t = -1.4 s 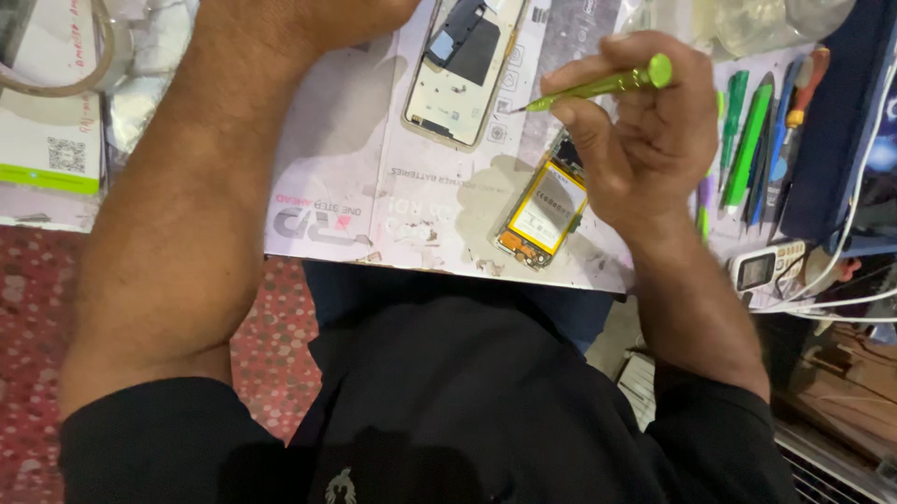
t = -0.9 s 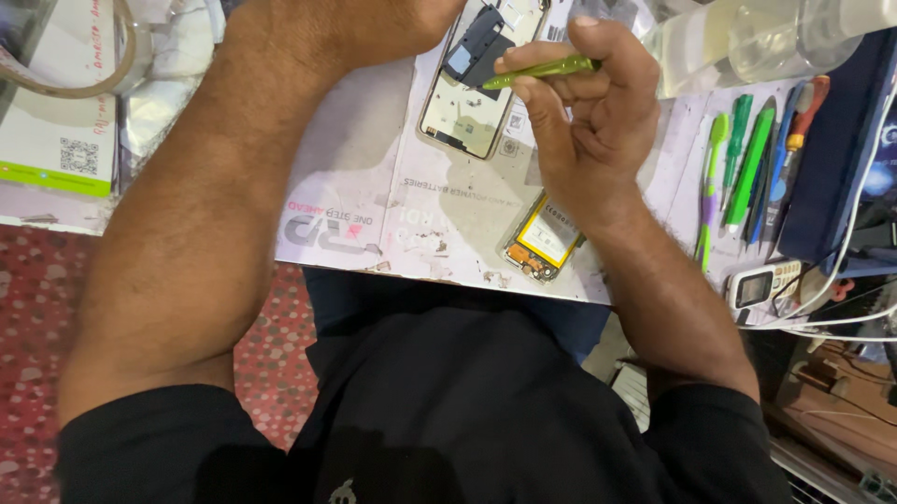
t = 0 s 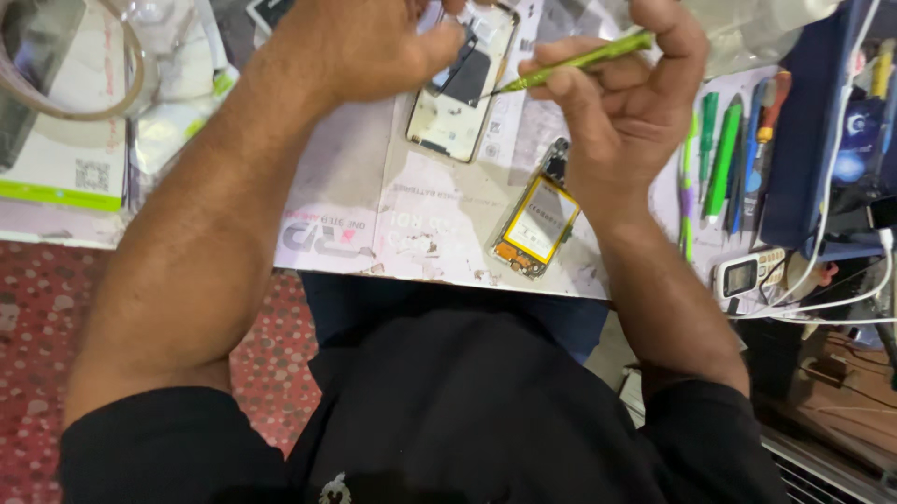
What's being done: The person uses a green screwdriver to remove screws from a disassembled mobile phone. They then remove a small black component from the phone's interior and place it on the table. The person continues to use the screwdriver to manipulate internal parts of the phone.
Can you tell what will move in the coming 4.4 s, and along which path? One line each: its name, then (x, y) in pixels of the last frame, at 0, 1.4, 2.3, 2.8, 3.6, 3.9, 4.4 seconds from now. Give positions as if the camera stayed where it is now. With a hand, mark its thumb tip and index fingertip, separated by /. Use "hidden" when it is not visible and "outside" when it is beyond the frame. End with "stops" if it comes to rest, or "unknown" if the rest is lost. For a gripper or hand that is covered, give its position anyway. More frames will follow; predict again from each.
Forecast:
green precision screwdriver: (575, 63) (592, 60) (641, 116) (633, 120) (689, 139) (662, 128) (639, 122)
left hand: (449, 35)/(443, 18) (526, 60)/(525, 35) (525, 106)/(512, 97) (524, 107)/(506, 102) (516, 193)/(544, 136) (523, 210)/(545, 139) (524, 216)/(538, 141)
right hand: (559, 72)/(639, 4) (614, 64)/(635, 35) (620, 119)/(742, 92) (610, 126)/(724, 98) (673, 143)/(772, 118) (644, 143)/(731, 106) (623, 141)/(697, 98)

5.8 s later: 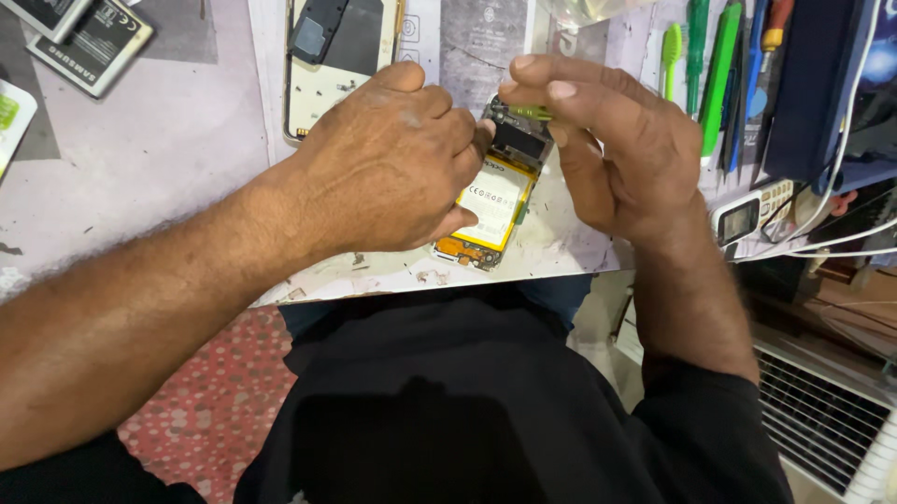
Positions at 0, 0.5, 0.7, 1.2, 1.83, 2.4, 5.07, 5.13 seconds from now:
green precision screwdriver: (537, 112) (546, 115) (545, 117) (551, 112) (553, 107) (556, 102) (352, 85) (353, 84)
left hand: (466, 222)/(457, 142) (464, 228)/(473, 129) stops
right hand: (560, 109)/(561, 87) (537, 126)/(566, 89) (545, 122)/(565, 87) (535, 122)/(563, 77) (528, 123)/(570, 65) (529, 109)/(571, 51) (355, 69)/outside (355, 67)/outside

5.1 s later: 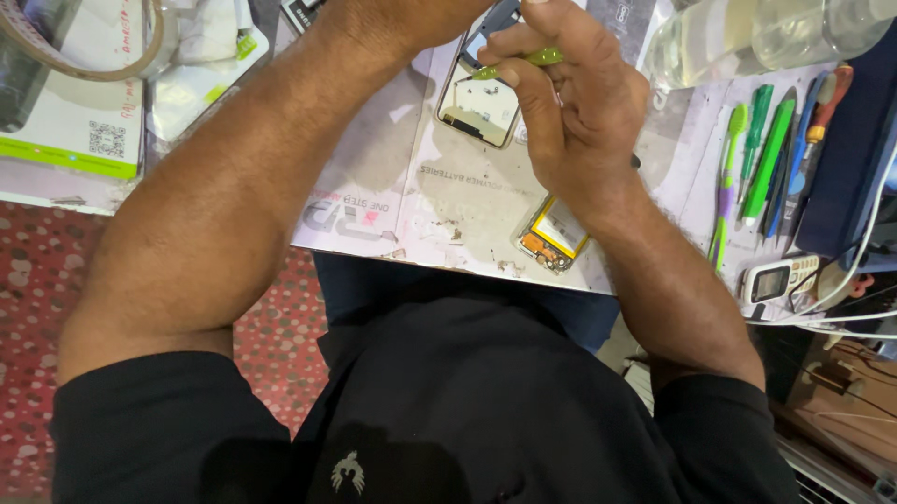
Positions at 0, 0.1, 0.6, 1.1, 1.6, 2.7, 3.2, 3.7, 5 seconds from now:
green precision screwdriver: (513, 64) (514, 64) (688, 76) (709, 66) (700, 69) (709, 72) (695, 79) (690, 79) (666, 90)
right hand: (509, 58)/outside (510, 57)/outside (690, 67)/outside (738, 56)/outside (712, 64)/outside (685, 77)/(793, 14) (680, 82)/(789, 25) (686, 81)/(798, 26) (652, 91)/(748, 47)

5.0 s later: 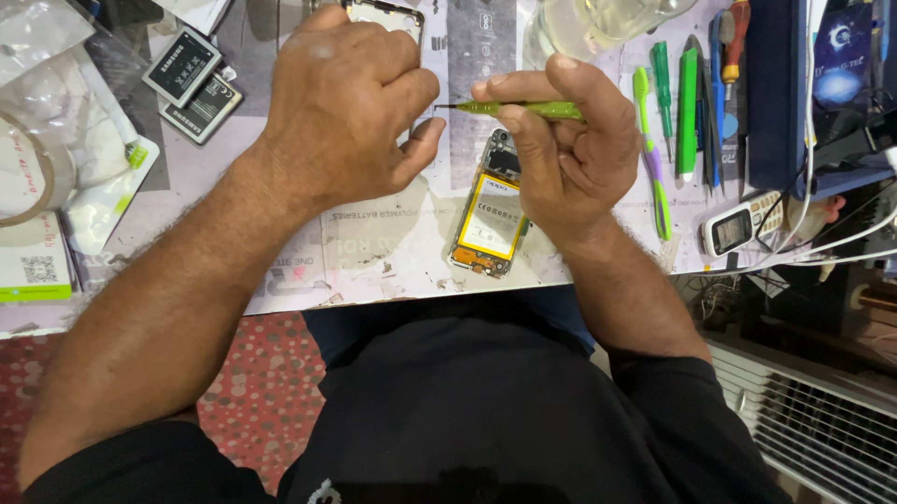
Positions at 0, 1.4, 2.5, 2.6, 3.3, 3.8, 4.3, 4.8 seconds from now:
green precision screwdriver: (516, 109) (545, 110) (577, 104) (575, 105) (552, 114) (546, 113) (536, 118) (598, 131)
left hand: (427, 126)/(410, 108) (433, 110)/(422, 116) (445, 110)/(436, 103) (443, 109)/(437, 102) (448, 118)/(430, 118) (446, 115)/(428, 123) (433, 119)/(419, 117) (448, 184)/(461, 137)
right hand: (513, 109)/(563, 60) (551, 106)/(619, 49) (583, 108)/(670, 40) (581, 109)/(667, 40) (558, 118)/(633, 54) (550, 115)/(622, 52) (539, 119)/(602, 60) (594, 129)/(654, 83)

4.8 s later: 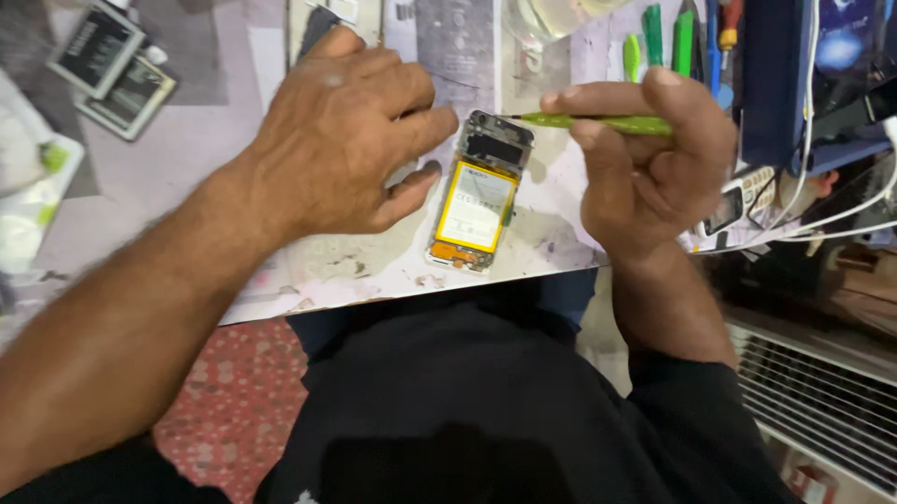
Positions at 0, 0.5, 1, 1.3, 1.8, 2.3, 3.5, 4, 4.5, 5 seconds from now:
green precision screwdriver: (594, 123) (547, 109) (543, 107) (541, 106) (522, 109) (510, 115) (520, 106) (520, 102) (513, 104) hidden
left hand: (428, 177)/(441, 125) (454, 206)/(457, 142) (457, 206)/(456, 148) (455, 206)/(454, 147) (448, 205)/(453, 144) (449, 206)/(456, 143) (447, 208)/(454, 143) (445, 209)/(454, 143) (445, 211)/(460, 145) (442, 209)/(462, 140)
right hand: (589, 119)/(660, 69) (539, 110)/(584, 61) (531, 110)/(575, 59) (531, 107)/(573, 56) (520, 106)/(537, 56) (510, 120)/(524, 85) (499, 118)/(526, 64) (510, 98)/(531, 51) (516, 101)/(535, 58) (520, 89)/(529, 44)

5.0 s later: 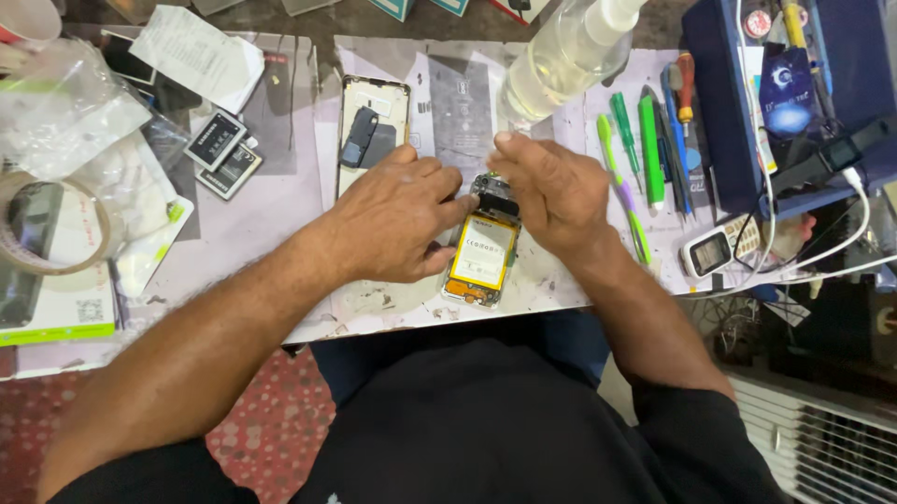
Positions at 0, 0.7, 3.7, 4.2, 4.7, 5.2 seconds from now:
green precision screwdriver: hidden hidden (366, 176) (485, 173) (600, 176) (613, 162)
right hand: (508, 161)/(508, 130) (501, 162)/(502, 130) (369, 168)/(356, 125) (491, 165)/(511, 128) (602, 173)/(658, 128) (614, 161)/(669, 111)

